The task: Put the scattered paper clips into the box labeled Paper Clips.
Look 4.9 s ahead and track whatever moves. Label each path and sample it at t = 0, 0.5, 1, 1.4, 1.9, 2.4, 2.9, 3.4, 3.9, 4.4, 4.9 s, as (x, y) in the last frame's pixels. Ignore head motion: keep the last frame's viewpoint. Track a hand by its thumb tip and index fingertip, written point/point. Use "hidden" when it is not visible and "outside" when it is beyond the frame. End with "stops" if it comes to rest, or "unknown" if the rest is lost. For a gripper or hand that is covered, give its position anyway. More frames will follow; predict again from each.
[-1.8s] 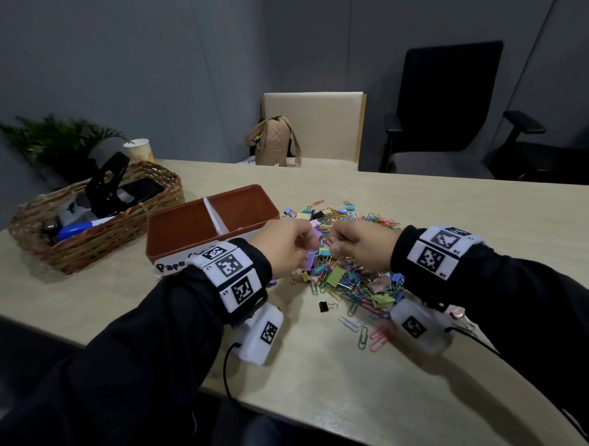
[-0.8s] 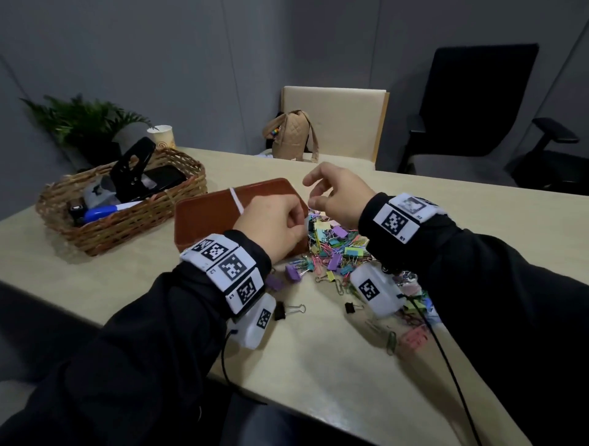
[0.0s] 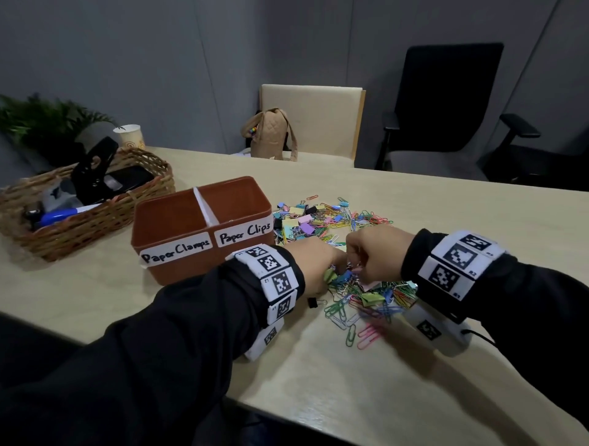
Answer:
bunch of blue and orange paper clips: hidden hidden hidden hidden hidden hidden hidden hidden (347, 278) (329, 251) (263, 202)
left hand: (324, 286)/(343, 269) (309, 268)/(310, 269) (270, 265)/(273, 273) (339, 286)/(349, 276) (329, 259)/(339, 258) (272, 272)/(282, 275) (297, 272)/(304, 269) (349, 308)/(345, 294) (349, 294)/(334, 284) (320, 243)/(322, 233) (257, 192)/(257, 187)
right hand: (360, 279)/(354, 262) (352, 271)/(349, 268) (415, 254)/(406, 239) (354, 318)/(354, 280) (376, 275)/(356, 272) (421, 256)/(415, 246) (393, 266)/(380, 254) (367, 297)/(363, 293) (352, 278)/(351, 279) (324, 237)/(333, 236) (337, 309)/(330, 279)

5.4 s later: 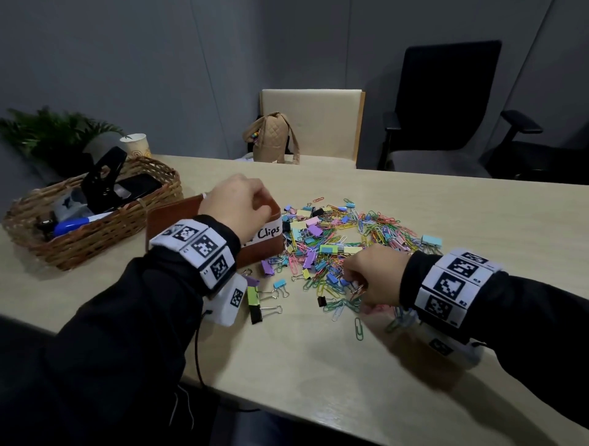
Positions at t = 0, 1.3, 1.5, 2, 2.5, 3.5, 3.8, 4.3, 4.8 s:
pale pink paper clip: hidden hidden hidden (356, 260) (349, 247) (278, 199) hidden hidden hidden
left hand: (268, 205)/(270, 200) (335, 292)/(332, 284) (335, 294)/(330, 288) (264, 199)/(265, 201) (343, 255)/(339, 255) (275, 192)/(273, 190) (257, 203)/(252, 204) (292, 225)/(286, 212) (308, 243)/(302, 235)
right hand: (361, 306)/(349, 280) (364, 288)/(364, 285) (367, 281)/(368, 284) (355, 263)/(353, 261) (337, 262)/(349, 253) (358, 298)/(351, 293) (362, 298)/(350, 303) (355, 300)/(350, 297) (347, 258)/(335, 265)

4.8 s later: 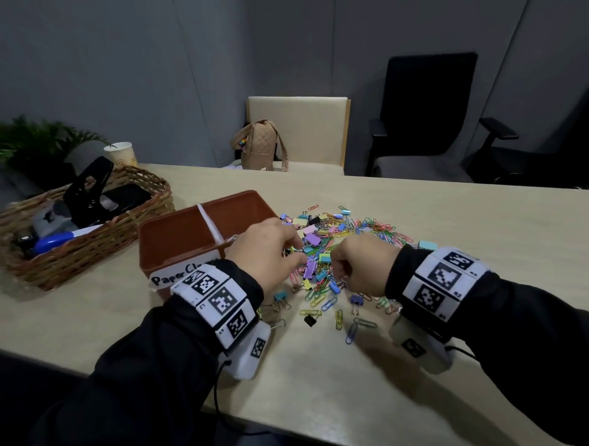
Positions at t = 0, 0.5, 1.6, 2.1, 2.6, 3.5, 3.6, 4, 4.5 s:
bunch of red and yellow paper clips: hidden hidden hidden hidden (353, 237) (364, 236) (361, 236) (362, 236) (320, 179)
left hand: (310, 253)/(303, 245) (248, 238)/(253, 229) (304, 268)/(296, 266) (316, 275)/(314, 269) (344, 282)/(344, 269) (338, 256)/(336, 259) (334, 253)/(331, 259) (355, 266)/(354, 271) (260, 206)/(267, 210)
right hand: (349, 268)/(337, 275) (262, 207)/(255, 195) (342, 286)/(348, 272) (342, 267)/(340, 274) (351, 244)/(355, 247) (360, 234)/(363, 234) (359, 234)/(360, 233) (362, 235)/(361, 233) (321, 187)/(322, 185)

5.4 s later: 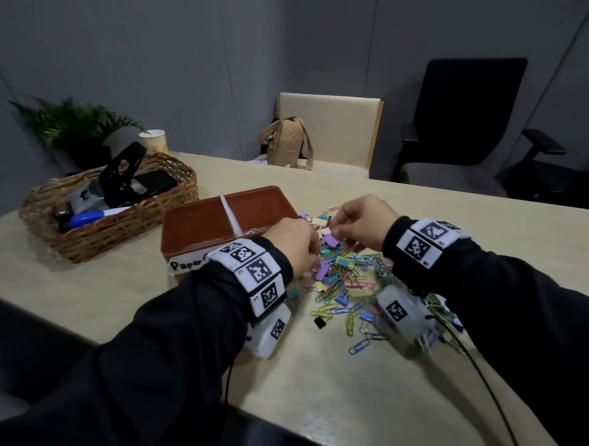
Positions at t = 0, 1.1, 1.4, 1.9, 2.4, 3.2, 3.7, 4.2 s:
small bunch of colored paper clips: hidden hidden hidden hidden (392, 242) (304, 196) hidden hidden
left hand: (318, 256)/(320, 256) (333, 281)/(328, 271) (314, 288)/(310, 278) (369, 302)/(365, 282) (364, 290)/(356, 286) (261, 213)/(263, 210) (299, 257)/(291, 256) (348, 303)/(355, 291)
right hand: (335, 234)/(334, 233) (385, 305)/(365, 284) (384, 283)/(377, 289) (391, 271)/(396, 271) (395, 247)/(401, 254) (307, 200)/(310, 205) (301, 215)/(305, 209) (377, 283)/(358, 277)

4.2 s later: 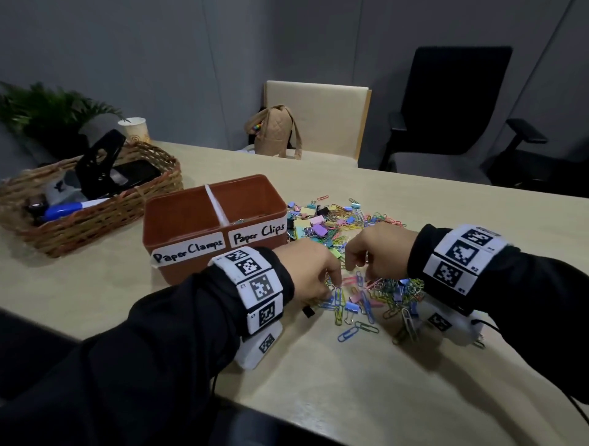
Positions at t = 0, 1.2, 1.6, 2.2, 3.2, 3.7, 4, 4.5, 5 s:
yellow and blue paper clips: hidden hidden hidden hidden hidden (296, 200) (269, 199) hidden hidden
pink paper clip: hidden hidden hidden hidden hidden hidden hidden (321, 294) (304, 232)
small black binder clip: (308, 311) (308, 311) (308, 311) (304, 313) (292, 314) stops
left hand: (337, 292)/(343, 279) (308, 294)/(312, 285) (322, 290)/(324, 286) (326, 308)/(327, 286) (324, 278)/(320, 281) (291, 205)/(287, 209) (263, 202)/(261, 207) (318, 275)/(307, 270) (316, 305)/(315, 285)
right hand: (366, 271)/(346, 266) (346, 322)/(327, 299) (347, 309)/(330, 307) (357, 299)/(351, 306) (397, 261)/(387, 246) (349, 302)/(335, 288) (331, 300)/(317, 263) (331, 301)/(333, 294) (347, 254)/(344, 260)

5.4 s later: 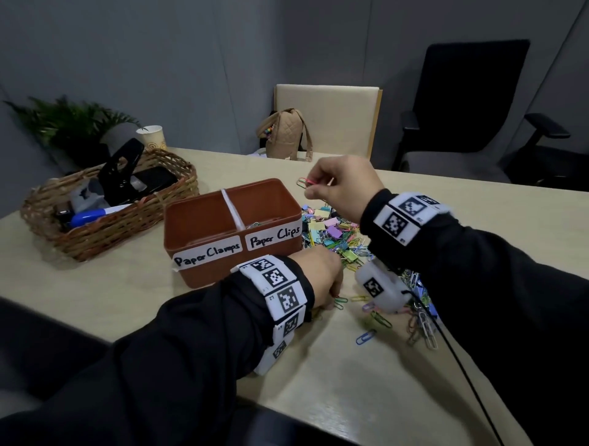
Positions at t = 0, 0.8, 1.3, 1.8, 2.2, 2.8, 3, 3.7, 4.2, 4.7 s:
small black binder clip: (309, 317) (309, 317) (309, 317) (309, 317) (317, 305) hidden hidden hidden hidden hidden
left hand: (335, 301)/(337, 290) (336, 298)/(333, 294) (327, 297)/(336, 295) (326, 303)/(332, 294) (334, 290)/(337, 292) (355, 320)/(343, 300) (350, 299)/(350, 296) (334, 285)/(341, 291) (337, 302)/(332, 294) (338, 303)/(333, 291)
right hand: (303, 191)/(308, 186) (367, 294)/(354, 270) (372, 312)/(360, 294) (387, 306)/(365, 294) (380, 318)/(359, 293) (365, 313)/(363, 304) (372, 303)/(376, 310) (381, 282)/(384, 280) (375, 295)/(368, 300) (367, 303)/(367, 294)

